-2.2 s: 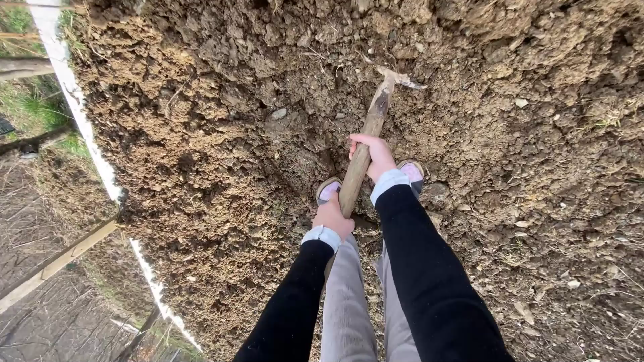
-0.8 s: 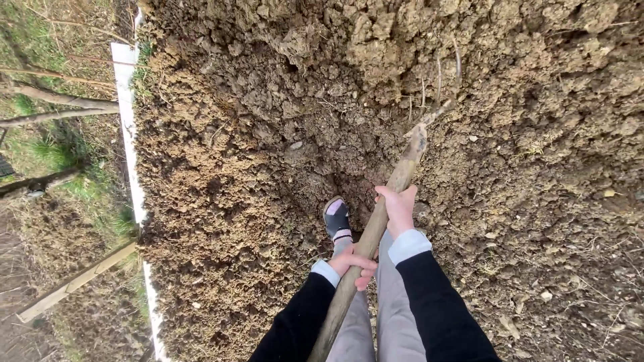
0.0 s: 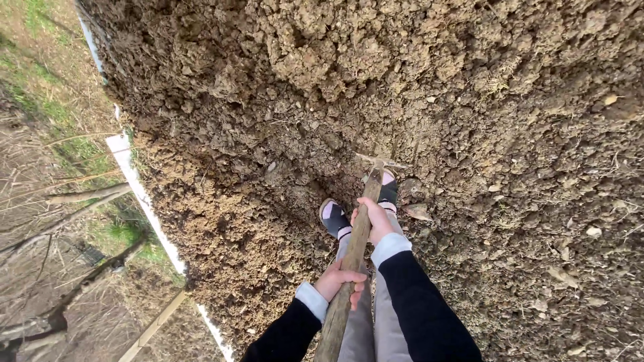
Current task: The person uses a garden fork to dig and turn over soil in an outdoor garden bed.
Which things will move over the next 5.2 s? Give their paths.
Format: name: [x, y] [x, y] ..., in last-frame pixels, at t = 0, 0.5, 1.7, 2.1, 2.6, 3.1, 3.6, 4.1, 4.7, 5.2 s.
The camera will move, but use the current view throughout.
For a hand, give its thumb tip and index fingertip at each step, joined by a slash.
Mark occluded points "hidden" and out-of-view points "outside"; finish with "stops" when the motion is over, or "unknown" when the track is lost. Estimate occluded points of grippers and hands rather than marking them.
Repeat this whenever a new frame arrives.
wooden-handled garden fork: [361, 226] [372, 201] [364, 193] [364, 193] [360, 195] [348, 201] [347, 229] [366, 237] [409, 222] [448, 200]
left hand: [368, 277]/[358, 280] [381, 243]/[375, 241] [365, 242]/[358, 233] [353, 241]/[345, 234] [341, 247]/[336, 235] [347, 265]/[343, 257] [330, 300]/[327, 293] [351, 312]/[341, 305] [408, 284]/[399, 279] [446, 253]/[439, 241]
right hand: [358, 199]/[360, 205] [363, 177]/[366, 183] [356, 178]/[360, 179] [353, 185]/[360, 184] [352, 188]/[360, 188] [344, 185]/[361, 179] [340, 205]/[366, 205] [357, 211]/[365, 216] [404, 199]/[422, 192] [451, 160]/[452, 170]

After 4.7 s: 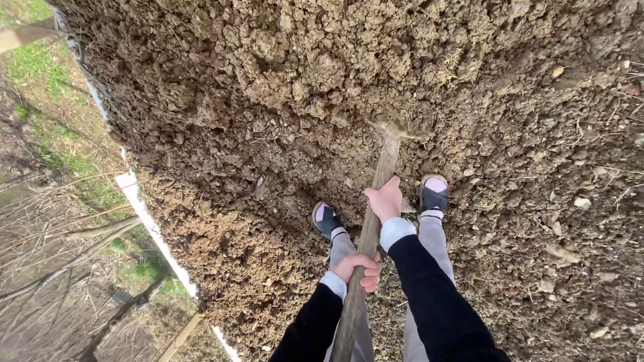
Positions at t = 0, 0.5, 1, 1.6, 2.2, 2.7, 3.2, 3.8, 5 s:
wooden-handled garden fork: [374, 211] [410, 187] [429, 205] [417, 189] [407, 235] [414, 209] [426, 171] [412, 174] [418, 163]
left hand: [377, 267]/[368, 264] [411, 235]/[405, 225] [431, 266]/[417, 245] [432, 227]/[422, 219] [422, 290]/[413, 283] [435, 244]/[425, 242] [445, 197]/[437, 199] [408, 216]/[399, 210] [413, 228]/[418, 214]
right hand: [369, 191]/[387, 184] [409, 151]/[415, 160] [440, 166]/[424, 176] [407, 156]/[418, 154] [396, 210]/[405, 208] [402, 186]/[406, 190] [411, 159]/[413, 161] [401, 159]/[406, 161] [410, 143]/[431, 133]

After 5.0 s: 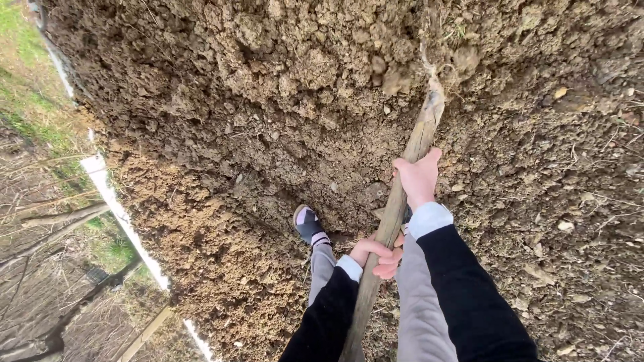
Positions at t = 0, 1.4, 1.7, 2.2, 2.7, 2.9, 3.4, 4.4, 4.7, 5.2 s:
wooden-handled garden fork: [404, 186] [491, 221] [486, 204] [503, 172] [487, 184] [483, 184] [452, 184] [445, 213] [404, 243] [403, 249]
left hand: [391, 256]/[398, 241] [508, 279]/[486, 262] [502, 257]/[488, 243] [526, 217]/[510, 203] [492, 231]/[472, 210] [471, 236]/[461, 218] [420, 235]/[414, 217] [404, 291]/[408, 262] [373, 327]/[374, 294] [406, 325]/[394, 299]
right hand: [397, 163]/[420, 154] [489, 184]/[479, 195] [484, 166]/[474, 179] [496, 137]/[491, 148] [482, 153]/[486, 160] [479, 154]/[481, 159] [450, 166]/[457, 167] [457, 180]/[461, 186] [403, 213]/[407, 218] [393, 215]/[396, 223]

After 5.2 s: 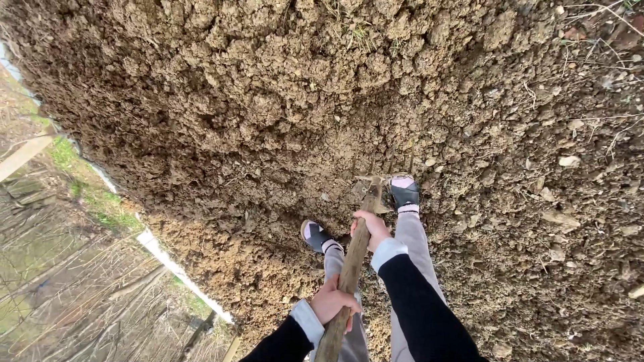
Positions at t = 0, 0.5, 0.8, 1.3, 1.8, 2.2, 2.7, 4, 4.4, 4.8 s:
wooden-handled garden fork: [359, 241] [364, 225] [365, 215] [365, 191] [366, 206] [369, 211] [367, 209] [342, 223] [301, 261] [305, 267]
left hand: [359, 308]/[350, 288] [369, 282]/[360, 270] [371, 264]/[362, 251] [367, 240]/[366, 229] [367, 263]/[361, 243] [367, 269]/[359, 248] [356, 264]/[350, 253] [325, 304]/[327, 289] [296, 332]/[299, 307] [303, 318]/[303, 306]
right hand: [354, 212]/[358, 218] [358, 199]/[363, 202] [360, 189]/[363, 190] [361, 175]/[365, 177] [361, 188]/[363, 191] [358, 194]/[363, 196] [357, 196]/[363, 197] [330, 203]/[349, 201] [299, 234]/[307, 238] [304, 239]/[308, 245]

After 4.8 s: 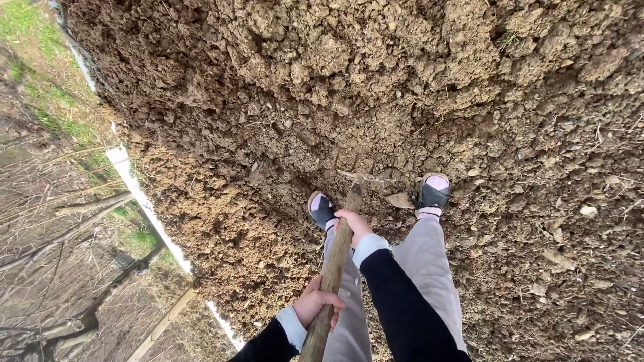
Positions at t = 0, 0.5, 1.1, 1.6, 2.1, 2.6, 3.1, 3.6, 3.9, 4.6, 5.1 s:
wooden-handled garden fork: [341, 245] [347, 228] [347, 209] [341, 220] [325, 232] [320, 237] [328, 216] [330, 214] [336, 208] [350, 204] [362, 218]
left hand: [345, 304]/[340, 288] [358, 278]/[349, 273] [355, 262]/[339, 260] [347, 268]/[335, 268] [332, 257]/[327, 230] [329, 257]/[331, 243] [339, 233]/[335, 233] [339, 230]/[335, 228] [330, 248]/[328, 236] [338, 256]/[334, 249] [346, 279]/[343, 268]
right hand: [335, 213]/[342, 222] [341, 202]/[347, 203] [340, 193]/[345, 197] [338, 192]/[343, 195] [307, 217]/[321, 214] [312, 219]/[316, 222] [317, 210]/[329, 202] [319, 206]/[332, 196] [331, 190]/[337, 191] [342, 192]/[347, 193] [353, 208]/[356, 209]

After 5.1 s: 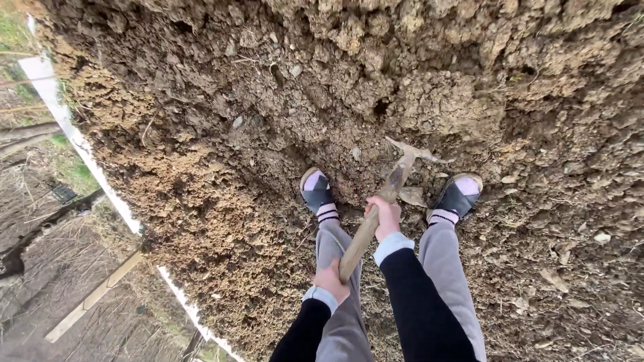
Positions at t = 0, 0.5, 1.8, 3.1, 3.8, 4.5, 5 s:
wooden-handled garden fork: [375, 214] [417, 224] [242, 281] [240, 213] [258, 207] [262, 213] [276, 200]
left hand: [344, 283]/[341, 268] [386, 318]/[378, 303] [247, 346]/[240, 345] [246, 262]/[243, 259] [258, 257]/[248, 256] [273, 260]/[266, 249] [269, 248]/[264, 228]
right hand: [366, 200]/[372, 204] [415, 196]/[430, 200] [238, 228]/[259, 231] [236, 187]/[246, 189] [253, 187]/[264, 177] [255, 190]/[262, 194] [265, 184]/[272, 187]

